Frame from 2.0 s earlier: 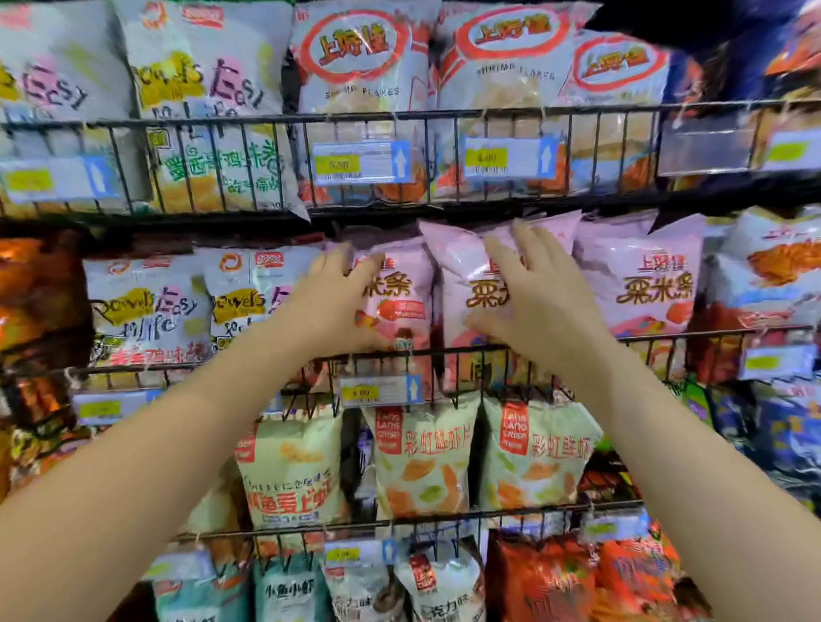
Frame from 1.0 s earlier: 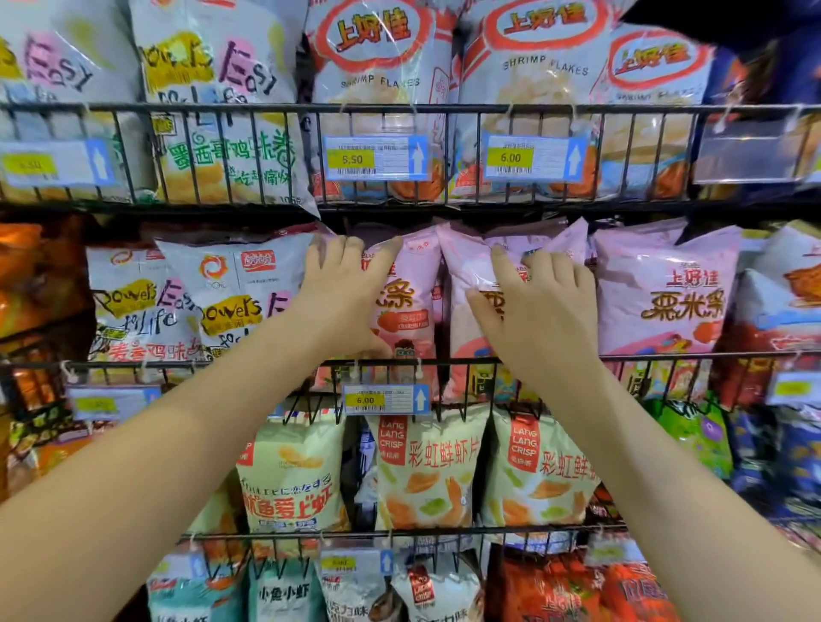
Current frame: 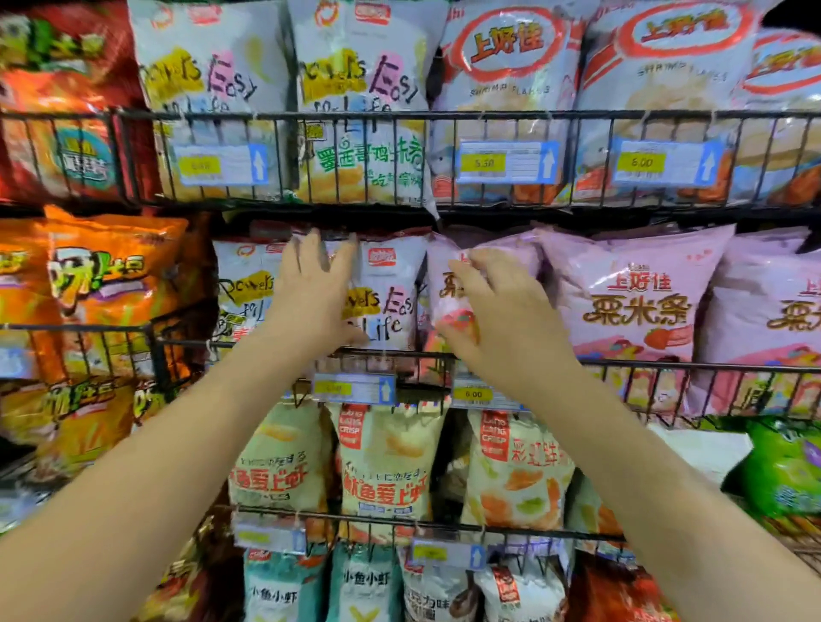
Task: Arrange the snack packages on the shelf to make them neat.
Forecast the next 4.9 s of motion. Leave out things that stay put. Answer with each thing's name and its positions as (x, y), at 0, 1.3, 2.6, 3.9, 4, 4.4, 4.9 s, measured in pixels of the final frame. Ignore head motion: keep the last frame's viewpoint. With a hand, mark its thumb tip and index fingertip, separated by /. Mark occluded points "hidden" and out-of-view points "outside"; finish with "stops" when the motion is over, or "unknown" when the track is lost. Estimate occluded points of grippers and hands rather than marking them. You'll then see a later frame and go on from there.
pink corn stick bag: (485, 308) (472, 302) (500, 297) hidden hidden hidden hidden
white Power's Easy Life snack bag: (368, 305) (368, 300) (370, 288) hidden hidden hidden hidden
left hand: (367, 331)/(349, 234) (345, 340)/(367, 255) (545, 328)/(538, 239) outside outside outside outside
right hand: (448, 326)/(465, 268) (455, 314)/(463, 265) (628, 326)/(650, 255) outside outside outside outside

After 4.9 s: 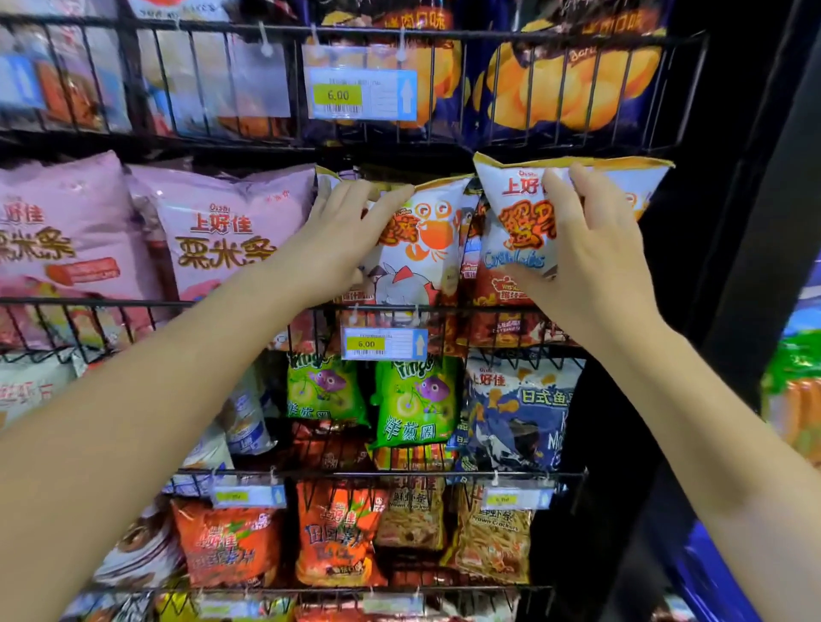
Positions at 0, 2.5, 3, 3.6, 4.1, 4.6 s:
white and red crab snack bag: (398, 254) (400, 309) stops
white and red crab snack bag: (558, 246) (536, 296) stops
green onion rings bag: (416, 401) hidden (419, 380) (422, 382) (423, 386) (419, 400)
blue fish cracker bag: (520, 417) hidden hidden (523, 398) (527, 392) (550, 372)

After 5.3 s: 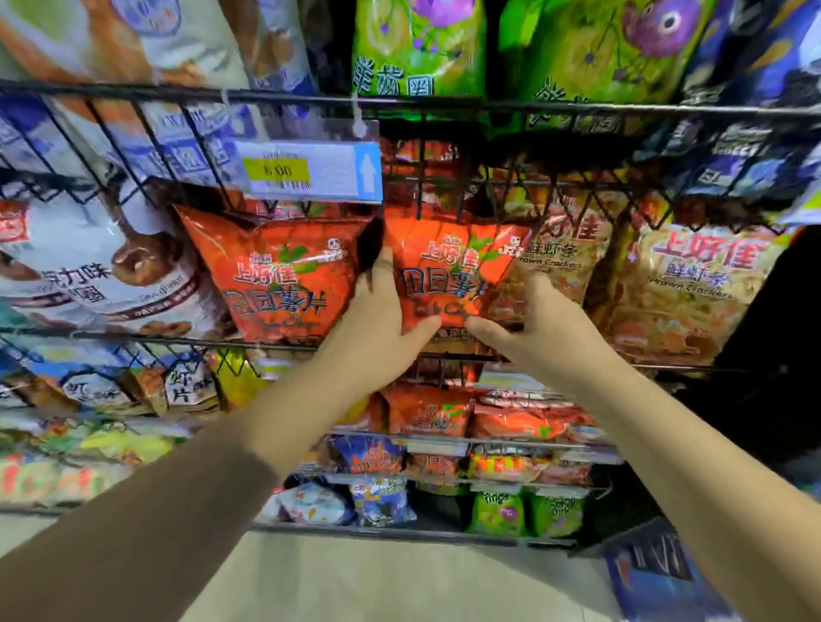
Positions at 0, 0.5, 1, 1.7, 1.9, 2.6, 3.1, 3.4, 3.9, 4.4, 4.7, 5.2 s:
orange potato chips bag: (449, 280) (433, 275) (441, 277) (435, 284) stops
yellow prawn crackers bag: (693, 282) (693, 282) (693, 282) (694, 286) (685, 285) (682, 280) (669, 273) (659, 267) (683, 274) (696, 277) stops
yellow prawn crackers bag: (554, 250) (554, 250) (554, 250) (554, 250) (554, 250) (554, 250) (554, 250) (554, 250) (554, 250) (554, 250) (535, 255) (548, 257)
left hand: (438, 313)/(382, 246) (415, 285)/(366, 251) (427, 308)/(371, 263) (641, 323)/(602, 333) (636, 323)/(593, 305) (671, 327)/(614, 275) (668, 319)/(602, 269) (663, 312)/(599, 264) (670, 323)/(619, 270) (573, 322)/(510, 282) (545, 308)/(478, 258) (537, 320)/(504, 262)
right hand: (470, 320)/(506, 293) (439, 306)/(473, 246) (450, 326)/(505, 254) (690, 316)/(761, 284) (682, 307)/(722, 320) (687, 306)/(724, 268) (673, 296)/(701, 258) (665, 289)/(692, 250) (677, 309)/(718, 280) (616, 311)/(649, 268) (542, 293)/(574, 260) (552, 287)/(585, 259)

